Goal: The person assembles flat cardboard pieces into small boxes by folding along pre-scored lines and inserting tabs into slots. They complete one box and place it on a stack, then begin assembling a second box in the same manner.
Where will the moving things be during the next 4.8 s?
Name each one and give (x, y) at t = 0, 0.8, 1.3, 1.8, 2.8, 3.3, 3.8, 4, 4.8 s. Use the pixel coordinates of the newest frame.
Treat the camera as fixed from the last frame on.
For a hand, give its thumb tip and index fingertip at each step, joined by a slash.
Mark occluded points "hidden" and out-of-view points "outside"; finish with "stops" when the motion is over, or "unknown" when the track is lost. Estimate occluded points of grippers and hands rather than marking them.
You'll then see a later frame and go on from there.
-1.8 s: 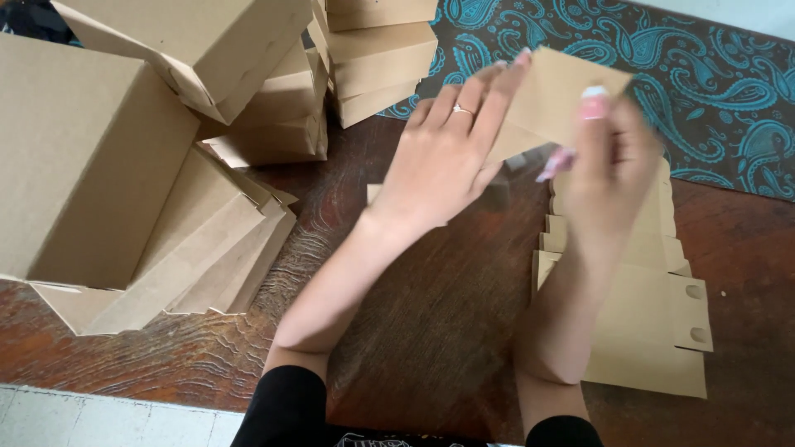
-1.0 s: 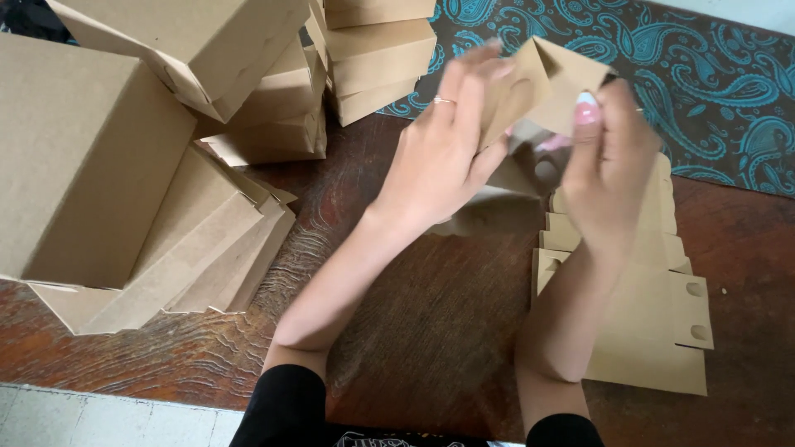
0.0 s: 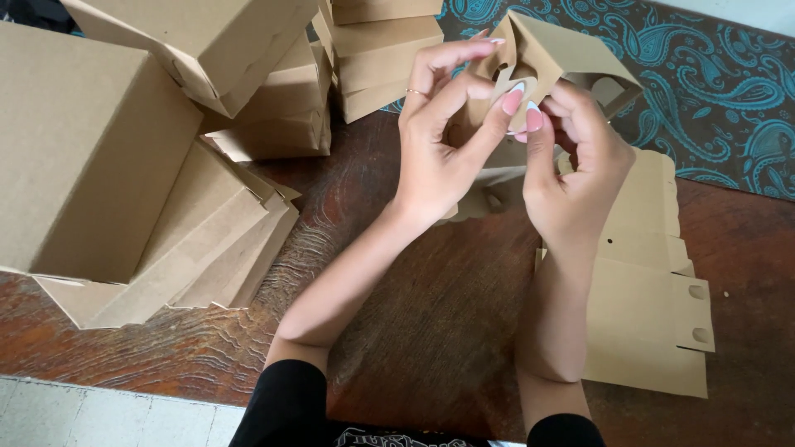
brown cardboard box with scalloped lid: (528, 118) (518, 131) (513, 144) (503, 149) (506, 158) (483, 132) (479, 171) (483, 171) (604, 91)
left hand: (511, 94)/(514, 108) (486, 95)/(504, 114) (516, 103)/(510, 89) (518, 112)/(493, 87) (511, 112)/(488, 25) (331, 17)/outside (409, 31)/(421, 7) (430, 41)/(452, 11) (467, 77)/(473, 31)
right hand: (535, 106)/(530, 87) (535, 115)/(555, 85) (534, 117)/(549, 86) (533, 115)/(548, 93) (544, 139)/(530, 99) (637, 201)/(681, 58) (589, 222)/(538, 168) (525, 262)/(529, 184) (679, 140)/(732, 62)

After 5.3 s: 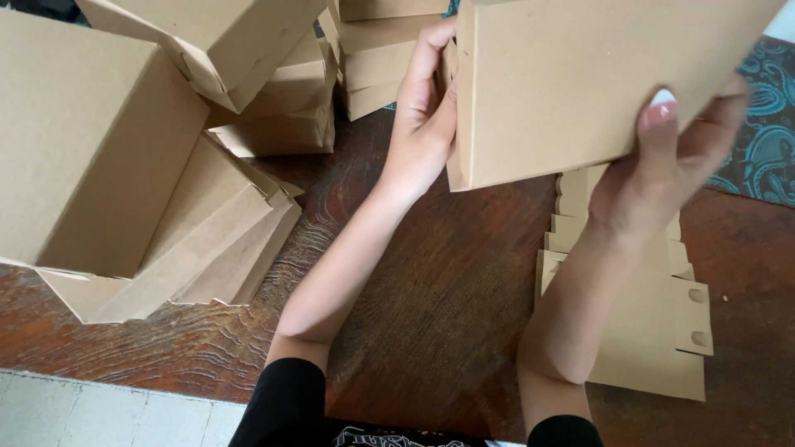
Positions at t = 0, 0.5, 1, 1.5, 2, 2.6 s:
brown cardboard box with scalloped lid: (590, 87) (562, 98) (554, 102) (551, 87) (560, 111) (559, 107)
left hand: (468, 73)/(474, 28) (487, 98)/(465, 52) (480, 97)/(453, 71) (456, 53)/(444, 6) (486, 72)/(463, 11) (483, 76)/(453, 6)
right hand: (653, 106)/(712, 76) (642, 90)/(650, 58) (644, 102)/(647, 46) (611, 126)/(677, 36) (689, 102)/(655, 31) (675, 122)/(660, 39)

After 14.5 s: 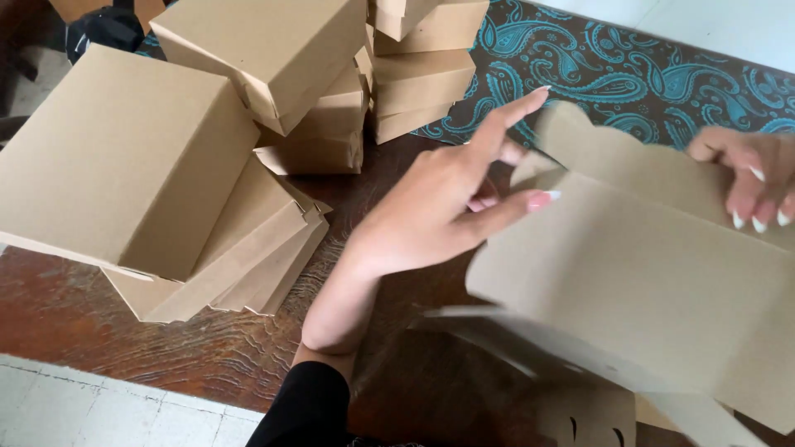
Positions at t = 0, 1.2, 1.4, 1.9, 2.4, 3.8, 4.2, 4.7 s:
flat scalloped cardboard box blank: (634, 279) (513, 198) (521, 195) (544, 185) (544, 187) (547, 199) stops
left hand: (543, 200)/(542, 95) (445, 96)/(454, 54) (438, 87)/(444, 44) (462, 100)/(450, 29) (446, 102)/(476, 26) (467, 108)/(503, 55) (476, 110)/(503, 57) (476, 108)/(507, 58)
right hand: (780, 197)/(769, 196) (741, 156)/(716, 82) (636, 154)/(645, 168) (678, 134)/(702, 140) (672, 134)/(694, 85) (679, 143)/(706, 98) (677, 142)/(698, 96) (672, 142)/(690, 96)

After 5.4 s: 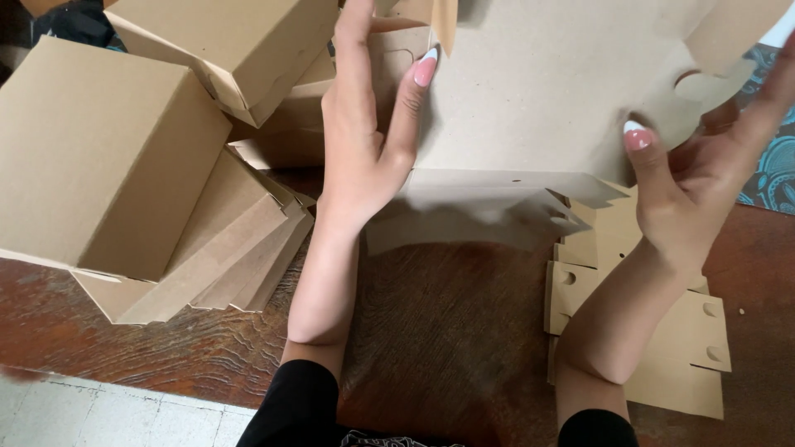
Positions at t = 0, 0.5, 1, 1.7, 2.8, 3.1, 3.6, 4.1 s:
flat scalloped cardboard box blank: (522, 143) (541, 138) (456, 230) (449, 225) (458, 230) (461, 247) (485, 252) (464, 245)
left hand: (423, 62)/outside (416, 65)/outside (506, 256)/(498, 177) (408, 337)/(418, 295) (402, 316)/(396, 269) (396, 325)/(391, 277) (396, 287)/(395, 262) (396, 282)/(365, 236)
right hand: (633, 123)/(786, 32) (695, 120)/(707, 175) (535, 200)/(562, 214) (476, 351)/(471, 291) (497, 328)/(501, 280) (536, 321)/(541, 317) (604, 291)/(581, 257) (509, 289)/(537, 258)

